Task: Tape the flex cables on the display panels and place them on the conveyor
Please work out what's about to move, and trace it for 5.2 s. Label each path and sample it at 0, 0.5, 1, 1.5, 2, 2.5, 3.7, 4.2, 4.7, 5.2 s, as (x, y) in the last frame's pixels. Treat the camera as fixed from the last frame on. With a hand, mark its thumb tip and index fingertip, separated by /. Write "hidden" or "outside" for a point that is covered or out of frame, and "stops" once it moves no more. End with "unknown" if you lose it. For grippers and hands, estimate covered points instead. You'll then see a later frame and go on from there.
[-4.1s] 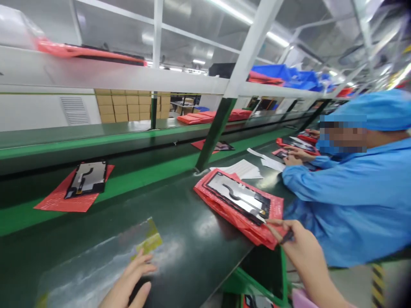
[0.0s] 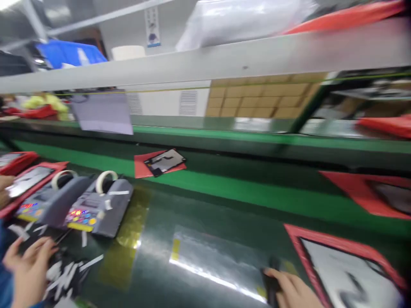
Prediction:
white tape strip: hidden (31, 232) (205, 251) outside (357, 300) (359, 296) hidden hidden hidden hidden
left hand: (43, 232)/(38, 228) (22, 223)/(20, 224) (218, 284)/(219, 269) outside (309, 300)/outside outside (338, 281)/(357, 279) (359, 290)/(374, 285) unknown

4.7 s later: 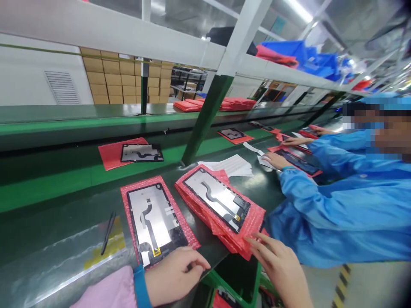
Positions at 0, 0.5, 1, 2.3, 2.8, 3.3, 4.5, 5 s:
display panel on red bubble sleeve: (216, 198) (215, 199) (159, 208) (157, 223) stops
display panel on red bubble sleeve: (136, 153) (136, 153) (136, 153) (90, 164) (53, 194) outside outside outside
black tweezers: (109, 233) (109, 233) (109, 233) (109, 233) hidden hidden (118, 239) (119, 259)
left hand: (200, 266)/(210, 269) (218, 205)/(208, 201) (156, 221)/(145, 206) unknown
right hand: (255, 248)/(248, 242) (242, 256)/(232, 249) (178, 210)/(181, 212) (91, 180)/(92, 174) unknown

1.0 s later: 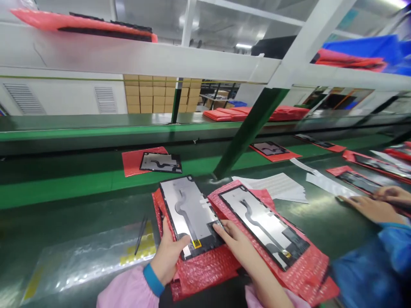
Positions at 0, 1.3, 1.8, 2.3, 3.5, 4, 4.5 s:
display panel on red bubble sleeve: (190, 219) (174, 235) stops
display panel on red bubble sleeve: (155, 162) (132, 166) (105, 189) (64, 224) (63, 282) stops
black tweezers: (140, 236) (140, 236) hidden hidden (152, 241) (152, 262) (150, 263)
right hand: (213, 226)/(215, 228) (128, 181)/(130, 175) unknown

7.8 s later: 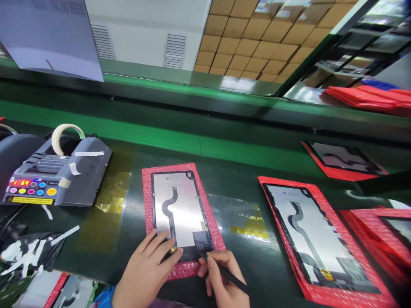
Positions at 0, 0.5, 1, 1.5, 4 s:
display panel on red bubble sleeve: (344, 159) (344, 159) (344, 159) (344, 159) (306, 120)
black tweezers: (226, 274) (222, 263) (217, 251) (189, 197) (322, 123)
white tape strip: (47, 211) (47, 212) (129, 219) (168, 205) hidden
left hand: (168, 263)/(186, 255) (40, 211)/(55, 217) (117, 232)/(123, 230) (147, 237)/(153, 225) (200, 222)/(209, 201)

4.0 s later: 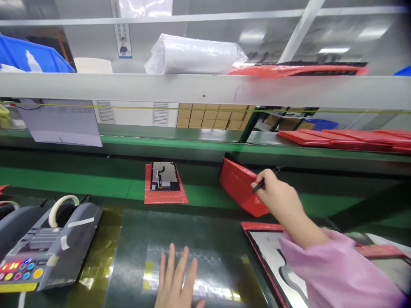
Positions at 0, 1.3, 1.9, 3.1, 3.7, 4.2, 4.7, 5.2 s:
display panel on red bubble sleeve: (245, 186) (178, 284) stops
black tweezers: (265, 181) outside outside outside outside outside (197, 299) (187, 269)
white tape strip: (22, 299) (22, 299) (22, 299) (22, 299) (22, 299) (22, 299) (118, 289) (169, 276)
left hand: (192, 293)/(197, 263) (134, 294)/(122, 260) outside/(164, 299) outside outside outside/(96, 297) outside outside/(159, 302)
right hand: (251, 186)/(253, 185) (259, 283)/(266, 298) (257, 283)/(266, 300) outside outside unknown

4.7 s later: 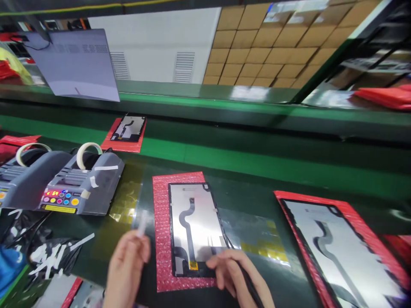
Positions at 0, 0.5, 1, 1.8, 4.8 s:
display panel on red bubble sleeve: (195, 230) (195, 230) (195, 230) (196, 231) (191, 130)
display panel on red bubble sleeve: outside outside outside outside (280, 183)
black tweezers: (218, 243) (210, 219) (197, 214) (216, 192) hidden
white tape strip: (142, 224) (190, 222) (182, 218) (182, 220) hidden
left hand: (130, 241)/(136, 241) (170, 255)/(179, 239) (171, 243)/(183, 232) (179, 246)/(183, 231) (202, 201)/(198, 186)

